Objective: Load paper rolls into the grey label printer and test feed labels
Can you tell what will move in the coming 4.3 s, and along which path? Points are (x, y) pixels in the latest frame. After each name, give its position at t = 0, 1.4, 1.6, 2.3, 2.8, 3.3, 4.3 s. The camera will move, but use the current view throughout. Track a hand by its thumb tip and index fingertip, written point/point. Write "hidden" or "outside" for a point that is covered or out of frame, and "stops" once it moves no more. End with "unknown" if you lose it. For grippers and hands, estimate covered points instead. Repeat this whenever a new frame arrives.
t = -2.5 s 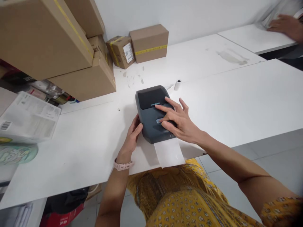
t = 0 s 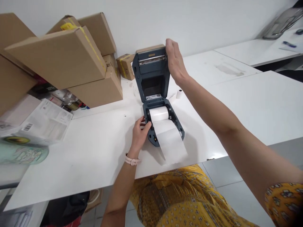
large wide white label roll: (159, 114) (186, 105) stops
small narrow white paper roll: (179, 94) (179, 94) (179, 94) (188, 89) (160, 121) stops
right hand: (168, 45)/(166, 38) (186, 110)/(181, 96) (190, 100)/(184, 91) (188, 88)/(169, 86) (157, 122)/(154, 119) (160, 124)/(161, 125) (157, 139)/(155, 128)

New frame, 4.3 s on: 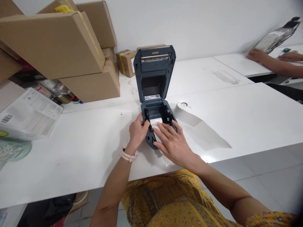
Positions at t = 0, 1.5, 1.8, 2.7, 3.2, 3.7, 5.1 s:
grey label printer: (157, 111) (156, 111) (159, 111) (166, 116) (162, 120) stops
left hand: (146, 121)/(145, 113) (150, 119)/(142, 112) (152, 121)/(145, 111) (173, 148)/(178, 147) (175, 158)/(179, 151) (175, 151)/(166, 133) (133, 108)/(136, 107)
right hand: (154, 141)/(153, 130) (165, 144)/(159, 137) (176, 58)/(170, 50) (182, 107)/(169, 104) (175, 131)/(163, 124) (177, 130)/(163, 126) (175, 136)/(166, 125)

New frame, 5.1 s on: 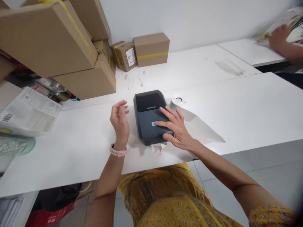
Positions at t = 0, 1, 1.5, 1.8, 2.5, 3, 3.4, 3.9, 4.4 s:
grey label printer: (152, 117) (149, 106) stops
large wide white label roll: (178, 103) (178, 103) (178, 103) (178, 103) (178, 103) (178, 103) (178, 103) (177, 105) (158, 101)
small narrow white paper roll: (150, 118) (150, 118) (150, 117) (150, 117) (169, 97) (173, 84) (167, 91) (164, 94) (164, 94)
left hand: (121, 106)/(126, 104) (141, 115)/(137, 108) (143, 116)/(138, 109) (141, 117)/(133, 103) (140, 116)/(135, 103) (139, 116)/(136, 104) (139, 116)/(137, 105) (139, 116)/(137, 105) (139, 117)/(133, 102)
right hand: (163, 134)/(156, 122) (153, 73)/(153, 56) (152, 111)/(148, 116) (154, 115)/(146, 118) (172, 104)/(166, 94) (169, 85)/(173, 81) (164, 97)/(169, 89) (181, 111)/(176, 98) (170, 107)/(160, 100)

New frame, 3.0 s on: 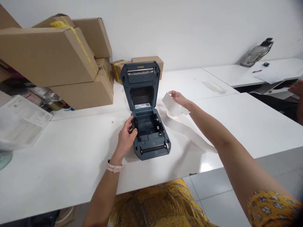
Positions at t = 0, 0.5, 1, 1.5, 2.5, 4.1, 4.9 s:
large wide white label roll: (172, 118) (172, 118) (172, 119) (154, 117) (143, 127) (147, 124) (147, 124)
small narrow white paper roll: (168, 99) (163, 105) (161, 107) stops
left hand: (136, 128)/(133, 116) (136, 128)/(134, 117) (136, 128)/(134, 117) (136, 129)/(131, 115) (135, 129)/(131, 114) (147, 140)/(134, 117) (166, 165)/(161, 140)
right hand: (164, 99)/(167, 96) (160, 110)/(164, 103) (176, 124)/(170, 112) (167, 120)/(157, 114) (148, 135)/(146, 127) (161, 58)/(146, 65) (167, 78)/(151, 76)

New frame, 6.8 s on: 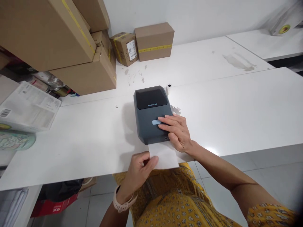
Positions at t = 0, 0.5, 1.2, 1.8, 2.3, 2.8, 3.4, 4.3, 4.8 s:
grey label printer: (153, 115) (153, 115) (153, 115) (149, 115) (148, 103) (148, 99) (151, 101) (152, 104) (152, 104)
large wide white label roll: (151, 110) (151, 110) (151, 110) (151, 110) (151, 110) (151, 110) (150, 110) (193, 92) (180, 97)
left hand: (155, 154)/(154, 165) (123, 107)/(129, 108) (134, 125)/(133, 111) (123, 125)/(123, 107) (138, 120)/(130, 107) (136, 117)/(135, 111) (139, 113)/(134, 106) (139, 117)/(140, 104) (139, 116)/(139, 103)
right hand: (169, 133)/(156, 125) (153, 133)/(153, 130) (172, 133)/(172, 108) (169, 125)/(154, 94) (198, 6)/(158, 10) outside/(140, 35) (146, 108)/(143, 99) (190, 100)/(189, 80) (183, 87)/(178, 82)

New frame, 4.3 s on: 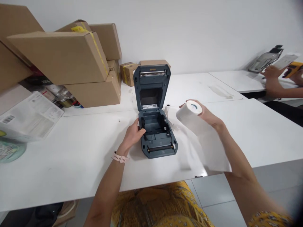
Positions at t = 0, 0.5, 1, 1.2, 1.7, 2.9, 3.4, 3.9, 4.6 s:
large wide white label roll: (190, 112) (179, 116) stops
small narrow white paper roll: (167, 108) (167, 108) (172, 103) (186, 89) (152, 132) (152, 132) (154, 134) (155, 129) (155, 128)
right hand: (188, 118)/(186, 102) (181, 107)/(176, 103) (172, 104)/(170, 102) (184, 90)/(177, 89) (151, 132)/(147, 128) (153, 145)/(147, 124) (155, 145)/(147, 119) (156, 146)/(149, 118) (163, 136)/(153, 118)

